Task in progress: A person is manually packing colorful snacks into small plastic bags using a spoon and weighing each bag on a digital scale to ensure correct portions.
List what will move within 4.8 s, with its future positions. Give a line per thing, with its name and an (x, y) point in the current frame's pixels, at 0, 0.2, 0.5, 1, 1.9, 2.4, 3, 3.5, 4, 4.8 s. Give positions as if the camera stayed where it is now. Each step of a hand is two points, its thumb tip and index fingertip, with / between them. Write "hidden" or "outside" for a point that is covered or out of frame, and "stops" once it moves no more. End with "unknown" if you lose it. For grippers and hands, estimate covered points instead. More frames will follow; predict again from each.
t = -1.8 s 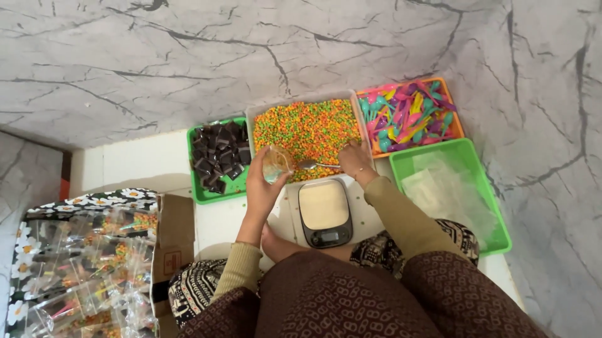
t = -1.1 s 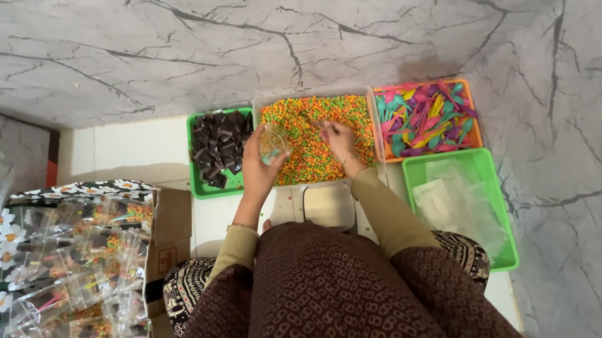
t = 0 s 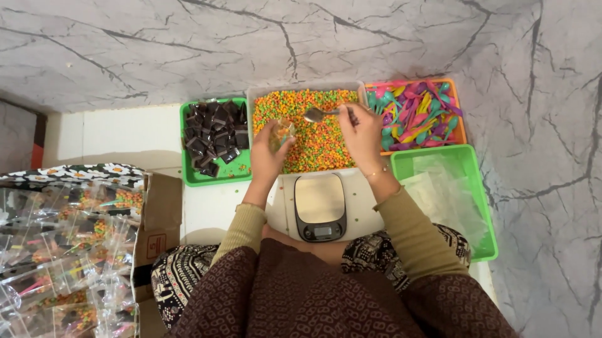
metal spoon: (326, 114) (331, 129) (319, 144) (321, 116) (322, 155) (328, 116) (332, 154) (332, 123) (344, 123) (335, 151)
small clear plastic bag with teal spoon: (281, 135) (279, 137) (278, 138) (284, 137) (283, 143) (286, 142) (284, 142) (286, 141) (295, 147) (312, 199)
left hand: (296, 140)/(275, 121) (296, 143)/(272, 119) (295, 146)/(270, 117) (303, 145)/(278, 117) (301, 151)/(276, 124) (303, 151)/(278, 125) (302, 150)/(277, 126) (303, 151)/(276, 125) (314, 156)/(289, 131) (315, 212)/(308, 191)
right hand: (342, 106)/(337, 111) (339, 125)/(337, 131) (334, 139)/(333, 141) (345, 121)/(344, 121) (336, 149)/(334, 150) (354, 106)/(348, 109) (343, 147)/(341, 155) (363, 118)/(358, 118) (369, 123)/(363, 126) (327, 192)/(325, 194)

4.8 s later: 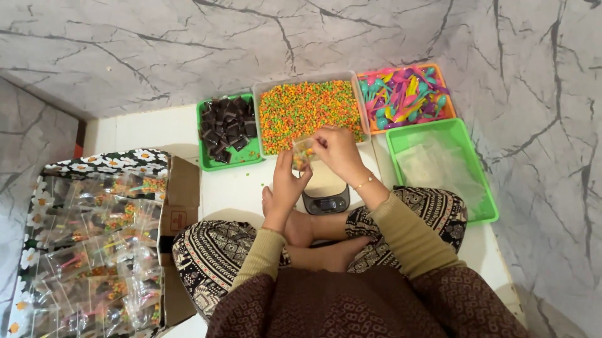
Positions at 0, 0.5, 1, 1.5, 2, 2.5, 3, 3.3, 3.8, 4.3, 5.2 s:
metal spoon: (326, 123) (324, 137) stops
small clear plastic bag with teal spoon: (303, 155) (302, 170) (324, 178) (328, 177) (328, 177) (329, 177) (280, 179) (215, 168) (187, 169) (198, 162) (273, 212)
dark chocolate packet: hidden hidden hidden hidden hidden hidden hidden hidden hidden (202, 138) (279, 213)
left hand: (307, 168)/(299, 147) (315, 177)/(292, 157) (276, 222)/(238, 204) (268, 220)/(234, 206) (265, 216)/(232, 205) (268, 218)/(236, 205) (298, 196)/(268, 159) (239, 172)/(203, 154) (210, 167)/(174, 156) (221, 165)/(182, 148) (277, 210)/(270, 194)
right hand: (314, 143)/(312, 145) (309, 172)/(308, 160) (347, 174)/(350, 173) (352, 178)/(360, 173) (361, 175)/(368, 171) (352, 175)/(357, 173) (286, 178)/(285, 172) (231, 142)/(224, 137) (213, 146)/(213, 137) (214, 138)/(208, 138) (280, 214)/(281, 210)

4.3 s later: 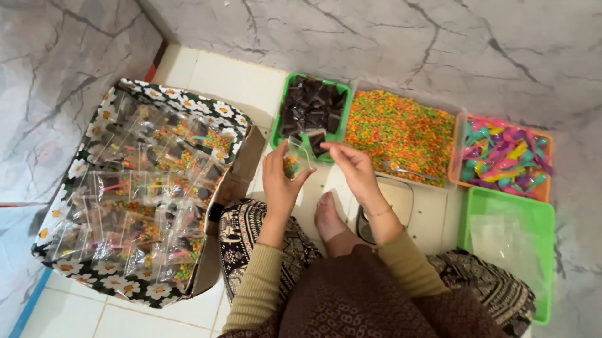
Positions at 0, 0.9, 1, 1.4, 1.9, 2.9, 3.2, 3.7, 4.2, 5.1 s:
small clear plastic bag with teal spoon: (295, 161) (387, 274) (398, 280) (419, 295) (430, 313) (388, 291) (328, 269) (190, 149) (209, 142) (206, 155)
dark chocolate packet: (318, 143) (388, 271) (399, 273) (430, 286) (441, 301) (393, 277) (336, 250) hidden hidden hidden
left hand: (316, 172)/(287, 141) (385, 265)/(384, 245) (393, 265)/(389, 251) (413, 269)/(411, 261) (419, 278)/(420, 277) (400, 275)/(394, 267) (343, 242)/(337, 235) (171, 136)/(171, 132) (205, 136)/(193, 128) (331, 186)/(326, 178)
right hand: (332, 149)/(322, 144) (391, 274)/(392, 270) (405, 274)/(416, 261) (425, 273)/(427, 263) (422, 285)/(423, 279) (402, 264)/(403, 260) (365, 248)/(363, 233) (374, 227)/(372, 212) (342, 203)/(337, 192) (393, 222)/(392, 210)

